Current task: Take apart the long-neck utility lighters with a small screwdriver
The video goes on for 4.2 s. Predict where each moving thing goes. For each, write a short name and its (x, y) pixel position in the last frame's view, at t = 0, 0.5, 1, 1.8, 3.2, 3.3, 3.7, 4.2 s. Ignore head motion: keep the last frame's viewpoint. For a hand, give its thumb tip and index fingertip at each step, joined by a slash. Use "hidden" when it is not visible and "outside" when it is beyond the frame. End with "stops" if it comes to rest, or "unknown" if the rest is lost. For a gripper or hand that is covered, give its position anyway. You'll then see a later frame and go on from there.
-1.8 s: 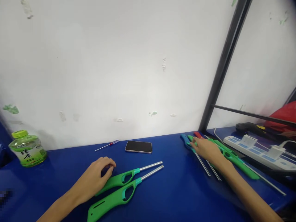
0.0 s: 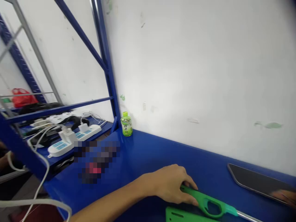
green long-neck utility lighter: (213, 207) (194, 154) (181, 160) (187, 173) (183, 173) (183, 174) (185, 175) (194, 187)
small screwdriver with purple and red handle: hidden hidden (240, 194) (236, 183) (257, 185) (256, 184) (268, 187) (246, 183)
left hand: (203, 214)/(198, 197) (187, 164)/(188, 158) (198, 168)/(184, 161) (188, 179)/(196, 166) (185, 176)/(195, 167) (185, 176)/(195, 167) (186, 177)/(196, 169) (193, 189)/(207, 182)

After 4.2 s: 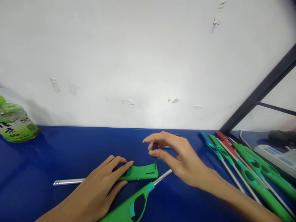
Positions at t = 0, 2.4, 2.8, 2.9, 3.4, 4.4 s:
small screwdriver with purple and red handle: (155, 154) hidden hidden hidden (162, 150) (162, 150)
left hand: (125, 176)/(137, 162) (131, 188)/(135, 165) (130, 187)/(135, 164) (130, 188)/(135, 164) (126, 183)/(135, 165) (124, 177)/(137, 161)

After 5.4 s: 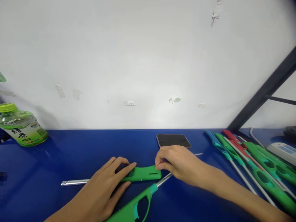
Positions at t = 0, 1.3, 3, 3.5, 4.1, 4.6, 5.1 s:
green long-neck utility lighter: (129, 175) (126, 169) stops
green long-neck utility lighter: (141, 205) (138, 196) (126, 201) (130, 200) (132, 201) (133, 203) (130, 199)
small screwdriver with purple and red handle: (187, 157) (213, 149) (180, 186) (190, 161) (180, 173) (170, 173) (170, 167)
left hand: (127, 178)/(141, 163) (138, 211)/(140, 183) (132, 207)/(150, 191) (136, 204)/(149, 183) (132, 202)/(149, 184) (133, 201)/(148, 186) (132, 201)/(144, 183)
right hand: (158, 166)/(159, 171) (168, 153)/(165, 155) (165, 211)/outside (176, 127)/(196, 150) (180, 139)/(198, 165) (167, 179)/(166, 167) (166, 180)/(163, 171)

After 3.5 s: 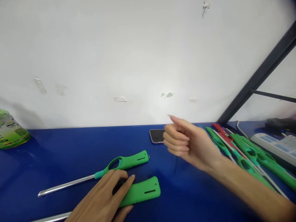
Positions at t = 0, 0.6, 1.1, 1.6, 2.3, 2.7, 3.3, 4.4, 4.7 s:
small screwdriver with purple and red handle: (177, 154) (167, 167) (157, 167) (158, 161) (153, 163) (154, 162) (154, 161) (154, 157) (155, 158)
right hand: (163, 121)/(184, 144) (167, 132)/(185, 158) (153, 174)/(154, 162) (153, 174)/(151, 166) (153, 154)/(144, 156) (153, 148)/(145, 154) (149, 156)/(145, 154) (152, 149)/(144, 148) (153, 153)/(146, 152)

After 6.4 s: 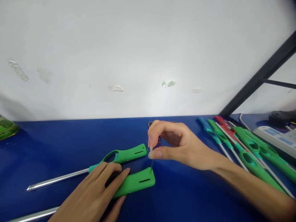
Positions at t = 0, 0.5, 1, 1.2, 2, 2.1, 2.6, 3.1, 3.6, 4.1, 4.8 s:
small screwdriver with purple and red handle: (154, 152) (152, 155) (154, 156) (153, 154) (153, 137) (161, 131) (163, 158) (163, 160) (161, 160) (161, 164) (159, 160)
left hand: (118, 189)/(132, 171) (118, 190)/(132, 172) (117, 190)/(138, 173) (119, 189)/(139, 172) (125, 192)/(139, 174) (125, 192)/(139, 173) (123, 194)/(137, 177) (124, 192)/(138, 176) (124, 191)/(139, 174) (123, 191)/(139, 173) (124, 189)/(141, 172)
right hand: (149, 162)/(150, 151) (150, 155)/(143, 149) (147, 164)/(144, 156) (148, 154)/(138, 147) (150, 142)/(136, 125) (149, 148)/(140, 139) (151, 174)/(150, 176) (153, 171)/(152, 177) (158, 162)/(154, 176) (156, 166)/(155, 179) (147, 149)/(159, 161)

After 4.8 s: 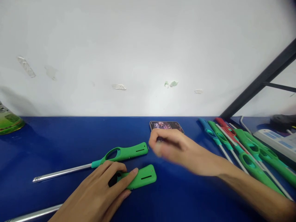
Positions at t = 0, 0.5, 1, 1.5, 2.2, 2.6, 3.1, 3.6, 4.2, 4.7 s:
small screwdriver with purple and red handle: (160, 157) (159, 152) (158, 156) (158, 155) (158, 157) (158, 155) (155, 155) (154, 152) (153, 151) (168, 150)
right hand: (149, 145)/(161, 158) (167, 118)/(181, 138) (160, 125)/(177, 144) (163, 122)/(178, 143) (163, 124)/(179, 146) (156, 141)/(162, 164) (152, 158)/(148, 157) (149, 158)/(144, 145) (153, 146)/(139, 140) (147, 164)/(168, 166)

